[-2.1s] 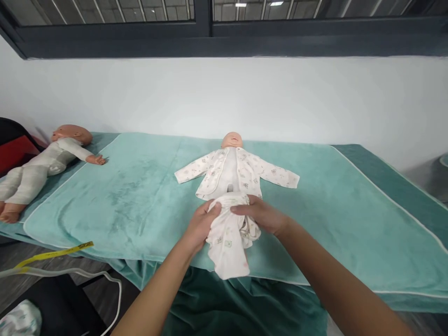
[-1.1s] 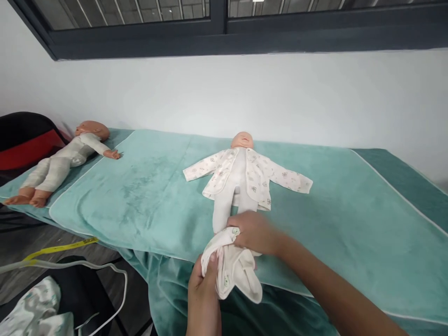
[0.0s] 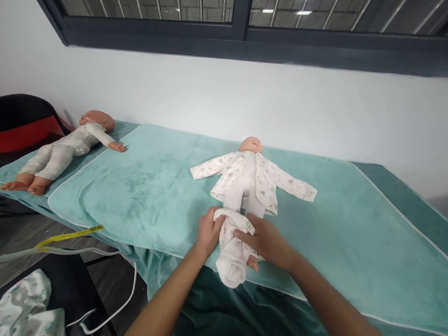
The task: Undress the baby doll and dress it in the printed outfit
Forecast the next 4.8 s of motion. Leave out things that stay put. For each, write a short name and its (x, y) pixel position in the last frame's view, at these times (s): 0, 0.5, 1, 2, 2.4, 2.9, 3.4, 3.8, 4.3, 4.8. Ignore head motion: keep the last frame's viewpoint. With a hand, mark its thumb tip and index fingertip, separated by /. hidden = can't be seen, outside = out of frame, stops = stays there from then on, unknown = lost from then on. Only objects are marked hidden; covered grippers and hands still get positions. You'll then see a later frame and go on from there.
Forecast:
white printed baby pants: (233, 245) (239, 225) (240, 227) (237, 240) (238, 227) (242, 209) (243, 204) stops
baby doll with white cloth body: (246, 188) (246, 188) (246, 188) (246, 188) (246, 188) (246, 188) (246, 188) (250, 178) stops
left hand: (223, 214)/(224, 214) (224, 201)/(225, 197) (223, 186)/(219, 174) (222, 215)/(222, 216) (225, 196)/(219, 199) (234, 163)/(230, 167) (234, 158)/(232, 160) (235, 158)/(233, 160) (231, 172)/(234, 171) (233, 172)/(234, 172)
right hand: (236, 233)/(245, 235) (247, 212)/(248, 208) (258, 191)/(261, 188) (261, 234)/(264, 235) (264, 207)/(268, 209) (267, 173)/(272, 176) (266, 165)/(261, 163) (264, 159)/(266, 160) (267, 169)/(263, 175) (267, 181)/(265, 178)

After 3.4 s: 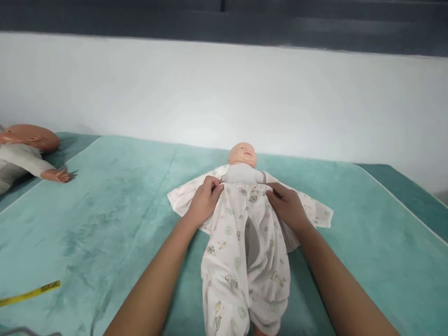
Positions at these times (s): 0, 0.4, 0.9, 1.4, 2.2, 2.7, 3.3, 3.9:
baby doll with white cloth body: (245, 209) (245, 203) (246, 204) (246, 205) (248, 203) (249, 203) (247, 204) (250, 199)
left hand: (221, 184)/(219, 187) (224, 183)/(220, 185) (219, 208)/(223, 205) (221, 207)/(223, 206) (222, 194)/(213, 197) unknown
right hand: (266, 190)/(259, 186) (262, 181)/(264, 179) (268, 196)/(263, 201) (271, 219)/(267, 210) (270, 205)/(273, 195) (272, 206)/(275, 197) (269, 203)/(271, 199) (267, 178)/(269, 185)

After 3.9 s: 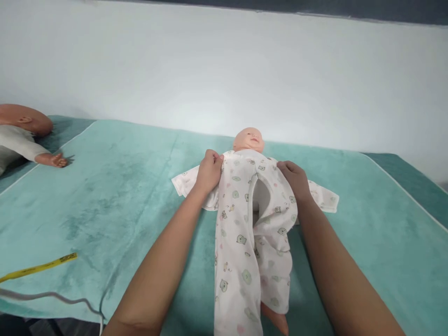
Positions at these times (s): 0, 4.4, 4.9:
left hand: (222, 158)/(220, 162) (237, 186)/(237, 172) (236, 183)/(240, 176)

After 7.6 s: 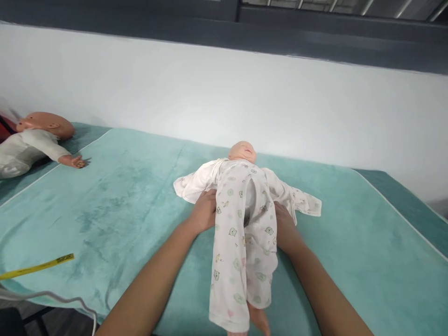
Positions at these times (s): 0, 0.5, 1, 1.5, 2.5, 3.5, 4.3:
white printed baby pants: (244, 233) (244, 233) (244, 233) (244, 233) (244, 233) (239, 261) (239, 268)
white printed baby shirt: (244, 186) (245, 183) (245, 188) (247, 202) (249, 204) stops
baby doll with white cloth body: (244, 196) (246, 189) (246, 195) (246, 214) stops
left hand: (224, 208)/(225, 211) (233, 214)/(233, 192) (225, 205)/(225, 206) (213, 242)/(211, 250) (273, 234)/(275, 237) outside/(239, 316) unknown
right hand: (261, 218)/(259, 221) (264, 228)/(260, 230) (282, 233)/(274, 229) (315, 256)/(294, 250) (281, 230)/(270, 228) (272, 317)/(265, 312) outside

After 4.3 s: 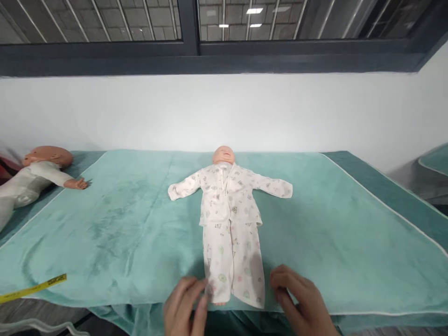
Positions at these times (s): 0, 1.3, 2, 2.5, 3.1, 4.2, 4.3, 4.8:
right hand: (277, 286)/(272, 294) (227, 162)/(227, 166) (228, 159)/(226, 161) (228, 163)/(223, 163) (231, 169)/(227, 165) (230, 171)/(229, 168) (231, 171)/(229, 164) (230, 170)/(228, 164)

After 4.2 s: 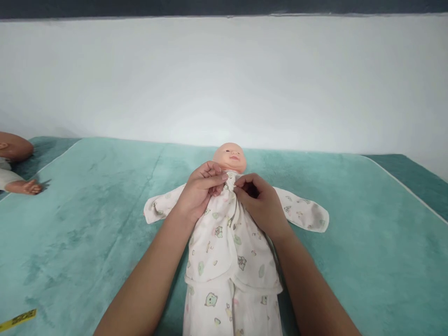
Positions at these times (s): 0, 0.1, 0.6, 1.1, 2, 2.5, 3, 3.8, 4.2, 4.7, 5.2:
left hand: (230, 178)/(219, 175) (231, 178)/(221, 175) (232, 176)/(230, 173) (232, 174)/(229, 171) (226, 198)/(230, 198) (234, 194)/(232, 193) (237, 188)/(232, 190) (237, 189)/(235, 190) (239, 189)/(235, 190) (239, 189)/(234, 190) (236, 192)/(234, 187)
right hand: (238, 191)/(237, 187) (239, 191)/(237, 180) (238, 190)/(235, 179) (239, 187)/(234, 178) (236, 202)/(241, 212) (239, 190)/(242, 199) (241, 186)/(246, 199) (242, 189)/(243, 198) (242, 188)/(242, 198) (237, 196)/(238, 192) (237, 194)/(239, 192)

